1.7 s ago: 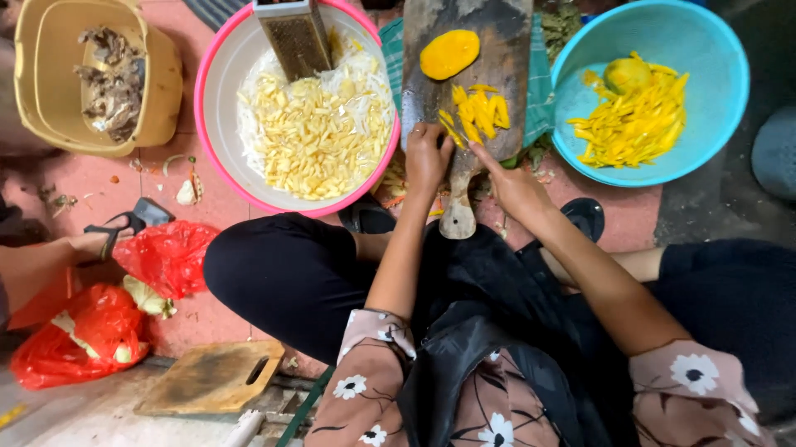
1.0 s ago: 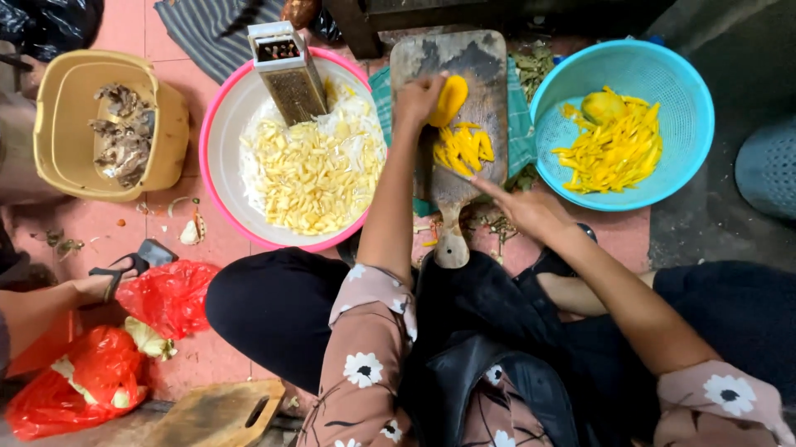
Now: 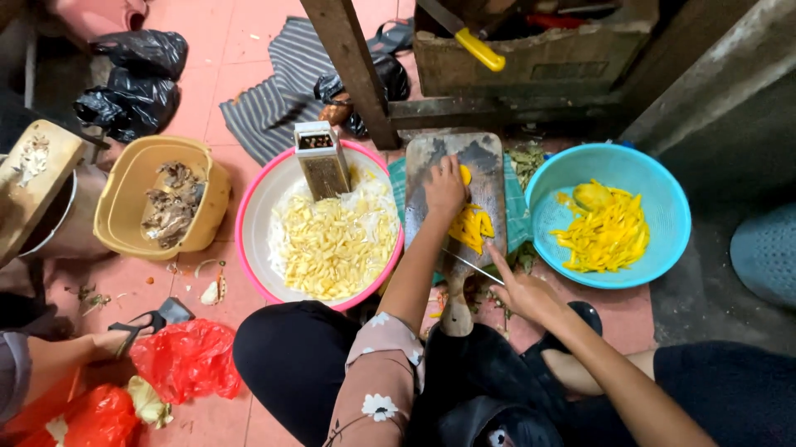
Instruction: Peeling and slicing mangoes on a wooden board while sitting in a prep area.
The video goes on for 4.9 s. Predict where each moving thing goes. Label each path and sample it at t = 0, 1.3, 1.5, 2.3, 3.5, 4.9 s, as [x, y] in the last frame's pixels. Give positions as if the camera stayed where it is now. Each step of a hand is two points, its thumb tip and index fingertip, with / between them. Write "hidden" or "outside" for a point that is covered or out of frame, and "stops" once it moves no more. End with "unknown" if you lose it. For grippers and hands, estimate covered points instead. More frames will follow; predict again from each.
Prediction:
white-handled kitchen knife: [480, 271] [500, 245] [497, 229] [478, 264] [474, 276] [475, 273]
peeled mango slab: [464, 175] [399, 194] [401, 216] [446, 254] stops
small pile of mango strips: [471, 227] [467, 227] [466, 219] [465, 211] stops
left hand: [465, 185]/[451, 158] [406, 187]/[398, 188] [407, 212]/[401, 212] [458, 284]/[430, 243] [457, 277]/[426, 237] [457, 276]/[432, 242]
right hand: [496, 292]/[492, 249] [522, 252]/[516, 245] [515, 236]/[510, 230] [485, 296]/[492, 287] [483, 306]/[498, 305] [488, 306]/[494, 303]

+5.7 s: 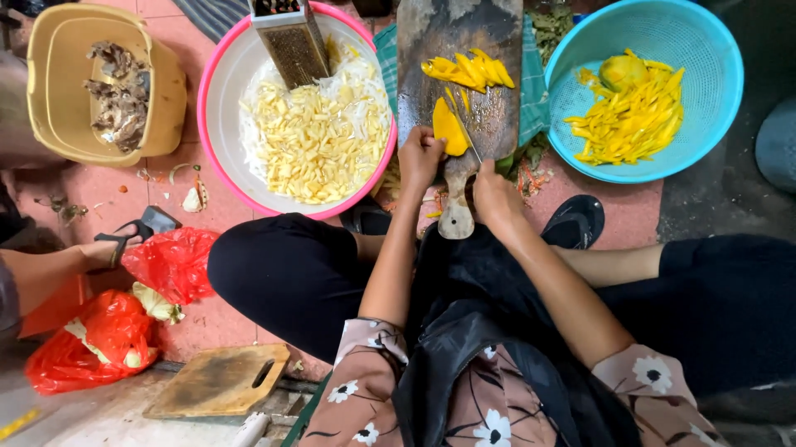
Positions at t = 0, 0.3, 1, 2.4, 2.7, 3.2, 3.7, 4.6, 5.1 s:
white-handled kitchen knife: [470, 140] [482, 172] [468, 146] [482, 177] [481, 148] [466, 148] [485, 173] [467, 147] [470, 174]
left hand: [443, 142]/[436, 137] [439, 138]/[429, 130] [460, 160]/[434, 119] [456, 159]/[433, 123] [453, 162]/[430, 127] [457, 161]/[431, 124] [455, 164]/[430, 127] stops
right hand: [485, 180]/[488, 176] [503, 210]/[509, 208] [485, 186]/[491, 181] [495, 212]/[507, 211] [491, 183]/[500, 183] [486, 178]/[486, 174] [515, 211]/[517, 204] [501, 195]/[479, 154] [487, 211]/[478, 170]

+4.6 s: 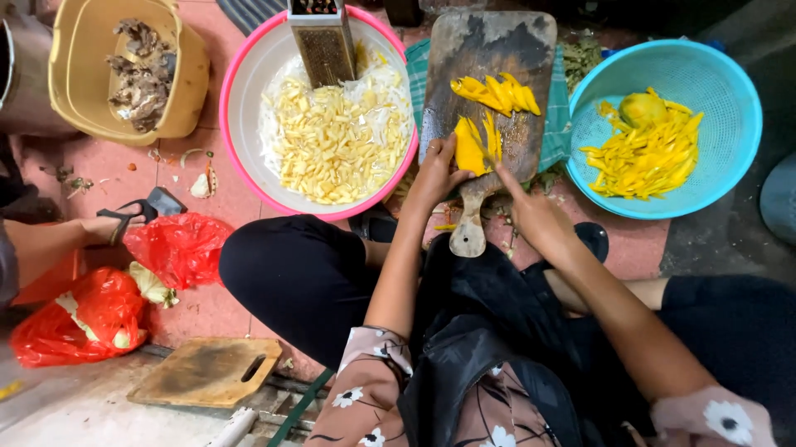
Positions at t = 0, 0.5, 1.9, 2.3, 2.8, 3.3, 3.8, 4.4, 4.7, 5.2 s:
white-handled kitchen knife: [490, 156] [491, 183] [503, 138] [480, 158] [482, 163] [483, 154] [491, 181] [468, 146] [461, 134] [484, 164]
peeled mango slab: [469, 147] [463, 144] [467, 146] [460, 144] [458, 145] [453, 138] [448, 134] [450, 134] [451, 135] [453, 129]
left hand: [473, 176]/[452, 135] [471, 175]/[449, 136] [476, 177]/[454, 139] [470, 174]/[447, 139] [468, 173]/[443, 134] [463, 171]/[439, 132] [456, 161]/[436, 131] [461, 167]/[440, 122] [463, 164]/[442, 126] [465, 161]/[445, 128]
right hand: [519, 207]/[501, 165] [504, 221]/[500, 180] [515, 185]/[509, 145] [500, 205]/[486, 163] [493, 204]/[486, 163] [499, 203]/[488, 163] [511, 227]/[502, 189] [490, 185]/[476, 148] [485, 178]/[465, 140] [505, 209]/[494, 173]

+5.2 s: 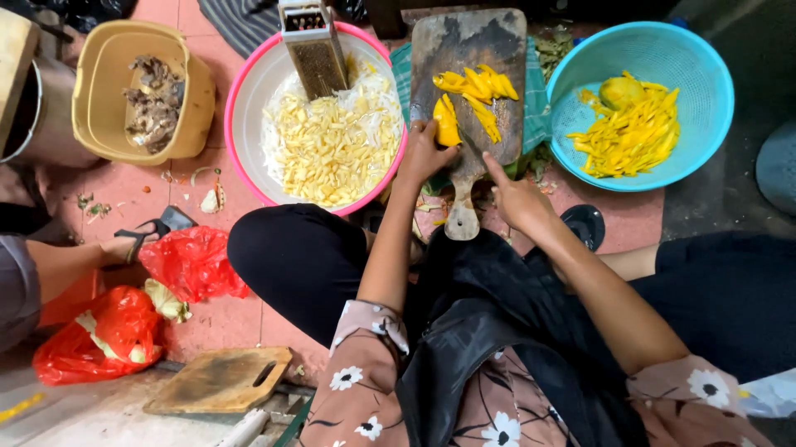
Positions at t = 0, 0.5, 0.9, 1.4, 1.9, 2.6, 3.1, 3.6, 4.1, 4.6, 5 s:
white-handled kitchen knife: [475, 149] [470, 134] [468, 147] [468, 154] [467, 141] [466, 144] [486, 170] [475, 163] [485, 165] [464, 154] [459, 143]
peeled mango slab: [445, 122] [442, 128] [442, 129] [445, 129] [446, 130] [452, 142] stops
left hand: [458, 152]/[438, 122] [433, 125]/[426, 113] [436, 139]/[426, 128] [438, 143]/[431, 132] [440, 139]/[434, 135] [463, 167]/[453, 155] [461, 164]/[454, 154] [461, 163]/[454, 153] [454, 162]/[448, 151] [451, 162]/[443, 150] [451, 162]/[441, 145]
right hand: [498, 191]/[485, 158] [477, 162]/[488, 150] [473, 181]/[481, 180] [478, 183]/[484, 179] [473, 165]/[482, 168] [475, 165]/[485, 168] [500, 199]/[509, 204] [486, 178]/[495, 187] [500, 194]/[499, 171] [483, 197]/[470, 158] [480, 184]/[467, 147]

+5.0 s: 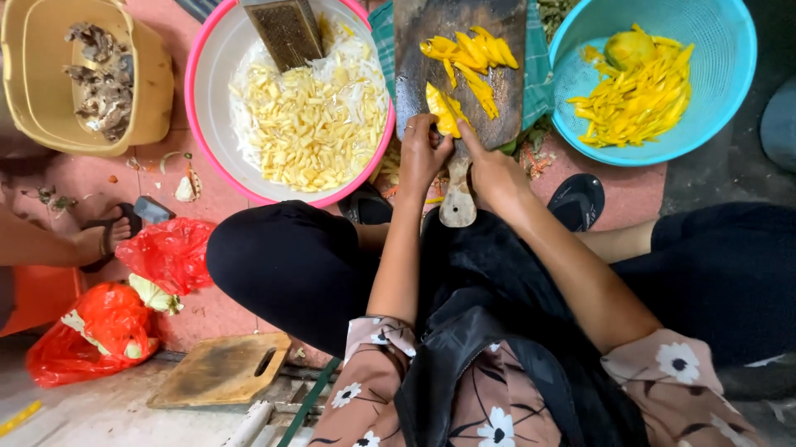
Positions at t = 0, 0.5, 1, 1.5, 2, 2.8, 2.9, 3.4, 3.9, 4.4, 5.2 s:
white-handled kitchen knife: [456, 118] [463, 126] [460, 126] [464, 131] [459, 129] [451, 127] [456, 130] [472, 145] [452, 132] [459, 144] [467, 139]
right hand: [481, 163]/[466, 122] [491, 170]/[469, 129] [491, 172]/[469, 131] [492, 173]/[469, 136] [491, 171]/[467, 135] [480, 170]/[458, 130] [488, 175]/[465, 136] [500, 192]/[477, 150] [479, 174]/[458, 135] [490, 188]/[468, 150] [492, 186]/[471, 148]

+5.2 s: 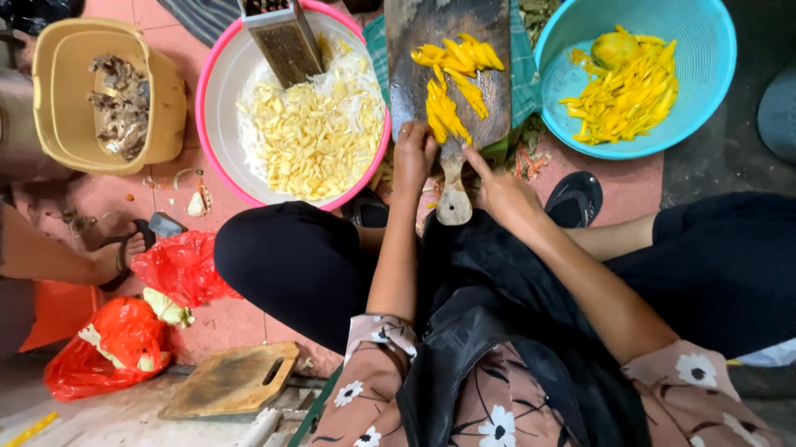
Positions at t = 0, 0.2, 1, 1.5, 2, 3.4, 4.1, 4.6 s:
wooden paddle cutting board: [449, 70] [449, 70] [455, 62] [591, 20] [616, 14] [462, 50] [469, 36] [469, 36]
white-handled kitchen knife: [460, 143] [449, 135] [494, 114] [582, 76] [607, 75] [794, 97] [793, 74] [784, 67]
peeled mango slab: [444, 113] [443, 114] [457, 104] hidden hidden hidden hidden hidden
small pile of mango strips: [459, 55] [459, 55] [459, 55] [586, 20] hidden hidden hidden hidden
left hand: [432, 138]/[431, 134] [432, 141]/[431, 133] [489, 185]/[476, 179] [536, 158]/[523, 144] [534, 157]/[520, 139] [491, 151]/[462, 143] [603, 59]/[593, 43] [618, 80]/[591, 74]
right hand: [487, 187]/[464, 151] [481, 179]/[459, 140] [510, 167]/[514, 138] [576, 113]/[588, 94] [594, 114]/[598, 106] outside outside outside

